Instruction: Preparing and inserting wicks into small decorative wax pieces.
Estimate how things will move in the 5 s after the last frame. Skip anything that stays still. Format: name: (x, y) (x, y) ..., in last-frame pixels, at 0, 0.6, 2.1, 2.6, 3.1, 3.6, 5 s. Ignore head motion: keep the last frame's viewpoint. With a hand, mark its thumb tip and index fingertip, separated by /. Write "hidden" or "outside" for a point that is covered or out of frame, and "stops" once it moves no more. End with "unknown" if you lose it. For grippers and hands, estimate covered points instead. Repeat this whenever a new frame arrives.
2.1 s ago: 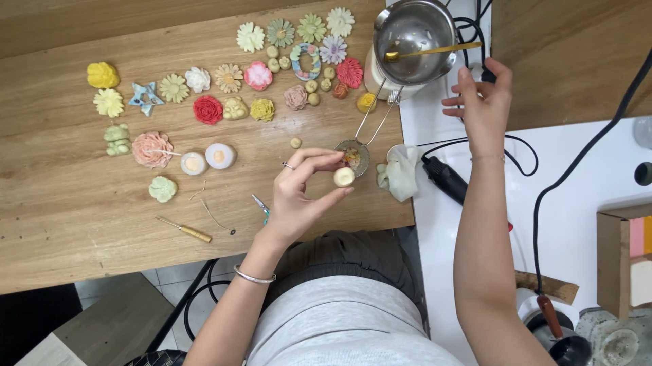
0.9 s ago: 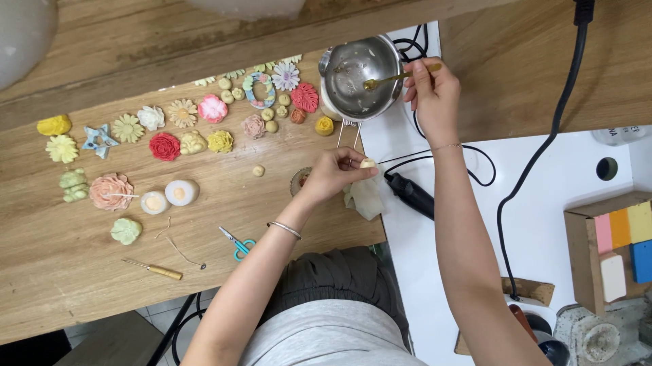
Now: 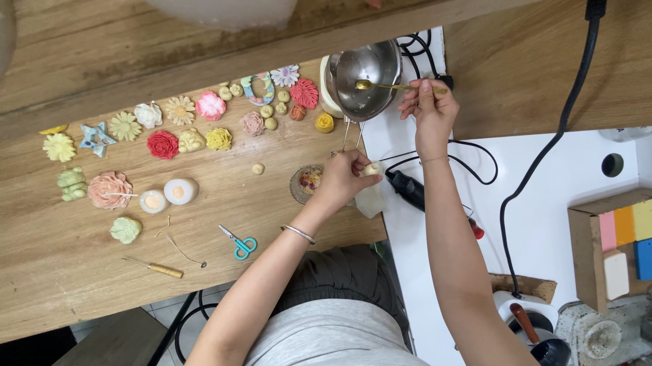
small cream wax piece with wick: (372, 170) (370, 169) (362, 167) (352, 152) (302, 142) (258, 177) (246, 187)
long gold spoon: (395, 86) (398, 87) (366, 80) stops
steel melting pot with wire handle: (366, 79) (369, 75) (350, 73) stops
black heat gun with red nozzle: (414, 192) (414, 192) (414, 192) (430, 203) (416, 212) (434, 200) (516, 107)
left hand: (380, 179)/(367, 169) (378, 177)/(366, 166) (365, 178)/(360, 167) (348, 147)/(352, 161) (285, 135)/(320, 153) (248, 172)/(265, 187) (364, 151)/(332, 131)
right hand: (427, 81)/(413, 84) (432, 84)/(418, 86) (428, 134)/(430, 128) (401, 209)/(418, 181) (402, 203)/(416, 182) (452, 201)/(453, 173) (600, 126)/(583, 83)

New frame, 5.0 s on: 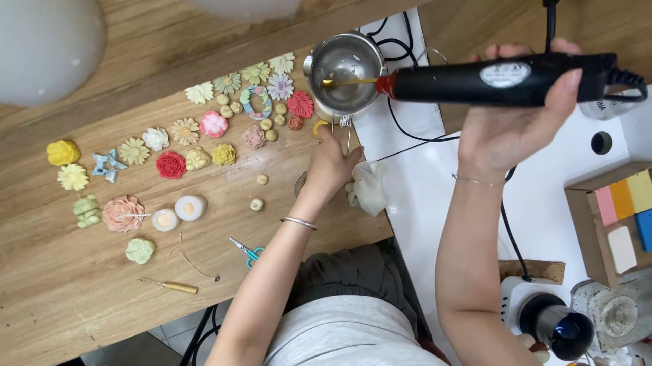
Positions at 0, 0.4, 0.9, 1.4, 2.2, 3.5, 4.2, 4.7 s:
small cream wax piece with wick: (257, 204) (257, 204) (257, 204) (257, 204) hidden (253, 179) (294, 232) (297, 234)
long gold spoon: (357, 81) (356, 86) (403, 177) outside outside hidden hidden hidden
steel melting pot with wire handle: (345, 74) (341, 79) (400, 165) outside outside (509, 334) stops
black heat gun with red nozzle: (499, 81) (440, 170) (432, 192) (371, 186) stops
left hand: (364, 149)/(331, 135) (342, 139)/(338, 146) (345, 227)/(335, 228) (544, 356)/(515, 335) (505, 360)/(485, 328) (257, 193)/(242, 178) (285, 266)/(263, 243) (288, 268)/(272, 244)
right hand: (575, 87)/(554, 53) (411, 135)/(425, 137) (386, 152)/(409, 138) (492, 343)/(491, 349) outside (317, 272)/(315, 260) (293, 246)/(286, 222) (308, 241)/(292, 232)

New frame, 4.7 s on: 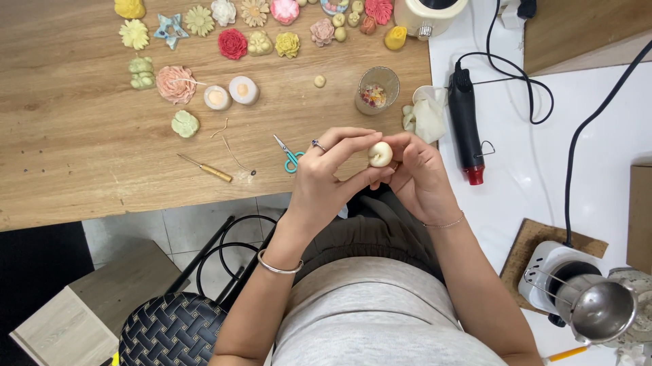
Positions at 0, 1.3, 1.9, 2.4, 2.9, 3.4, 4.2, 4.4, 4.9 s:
small cream wax piece with wick: (380, 154) (361, 131) (327, 128) (329, 135) (336, 139) (342, 152) (340, 147) (346, 143) (333, 162)
left hand: (382, 171)/(377, 138) (362, 147)/(353, 109) (306, 139)/(292, 101) (312, 146)/(301, 108) (328, 154)/(320, 115) (339, 162)/(331, 131) (341, 159)/(330, 127) (345, 161)/(335, 123) (325, 163)/(326, 143)
right hand: (407, 151)/(385, 143) (402, 136)/(381, 101) (298, 154)/(322, 102) (307, 157)/(322, 107) (349, 135)/(330, 119) (348, 152)/(344, 134) (349, 148)/(344, 125) (358, 145)/(345, 132) (328, 177)/(325, 142)

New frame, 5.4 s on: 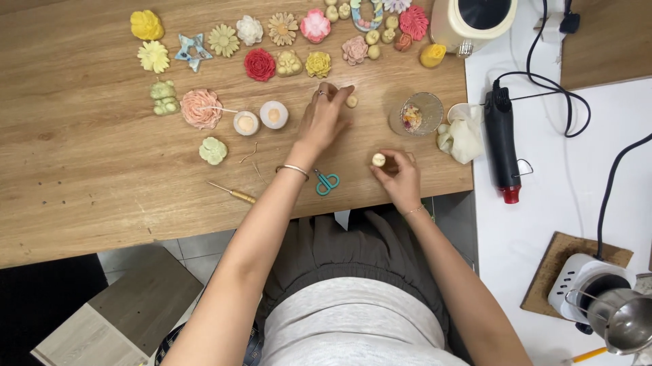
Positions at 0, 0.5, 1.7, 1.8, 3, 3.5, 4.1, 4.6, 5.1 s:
small pale yellow wax piece: (351, 102) (346, 125) (116, 247) (102, 258) (163, 239) (160, 232) (154, 233) stops
awl with wooden handle: (238, 195) (238, 195) (238, 195) (238, 195) (318, 229) (295, 224) (293, 220) (286, 218) (279, 218)
left hand: (347, 121)/(348, 87) (356, 134)/(348, 121) (181, 230)/(164, 212) (178, 236)/(159, 215) (250, 215)/(237, 191) (247, 212)/(232, 184) stops
right hand: (372, 167)/(380, 151) (378, 177)/(392, 155) (273, 199)/(251, 193) (266, 202)/(249, 196) (318, 239)/(348, 215) (287, 236)/(321, 213) (283, 228)/(317, 208) (275, 224)/(306, 208) (268, 226)/(298, 209)

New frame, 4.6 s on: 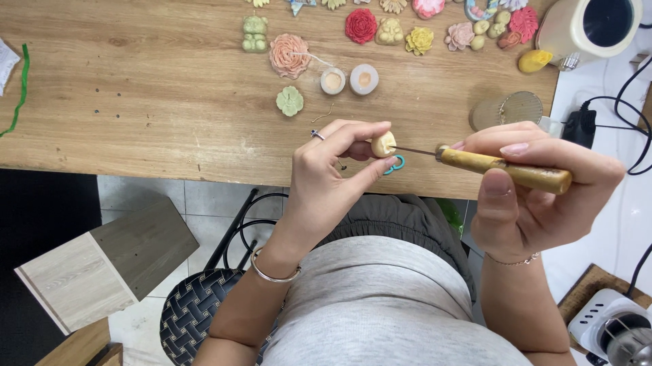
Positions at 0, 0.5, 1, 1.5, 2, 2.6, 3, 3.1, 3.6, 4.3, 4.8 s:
awl with wooden handle: (489, 166) (483, 163) (490, 164) (486, 161) (483, 161) (483, 161) (487, 163) (488, 162) (484, 162) (477, 162) (477, 160)
right hand: (494, 167)/(532, 156) (487, 167)/(527, 154) (498, 164)/(537, 156) (491, 162)/(529, 149) (486, 164)/(525, 147) (484, 164)/(525, 147) (488, 163)/(527, 149) (489, 165)/(527, 151) (485, 164)/(526, 147) (476, 166)/(517, 146) (474, 157)/(514, 139)

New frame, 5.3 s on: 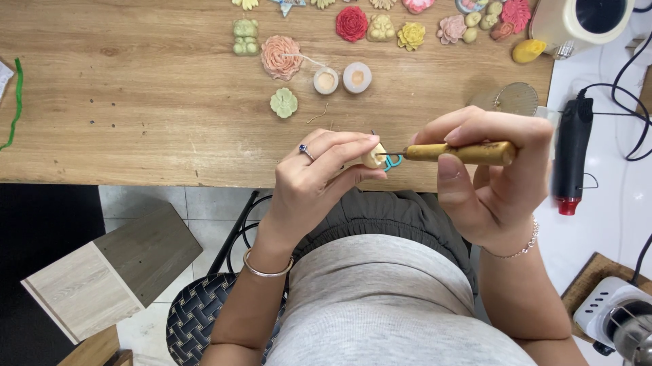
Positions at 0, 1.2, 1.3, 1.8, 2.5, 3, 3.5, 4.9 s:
small pale yellow wax piece: (374, 156) (379, 156) (378, 155) (384, 158) (385, 153) (385, 154) (386, 156) (387, 142)
awl with wooden handle: (448, 154) (428, 148) (426, 147) (420, 149) (439, 134) (429, 145) (418, 144) (428, 143)
left hand: (381, 173)/(373, 141) (386, 171)/(379, 141) (387, 169)/(379, 139) (389, 173)/(383, 141) (391, 165)/(388, 136) (391, 168)/(388, 134) (389, 172)/(390, 137) (393, 156)/(391, 120)
right hand: (440, 155)/(473, 132) (418, 143)/(435, 126) (415, 144)/(434, 127) (397, 152)/(425, 130) (429, 135)/(455, 116) (411, 148)/(436, 121) (404, 149)/(421, 120) (420, 146)/(445, 121)

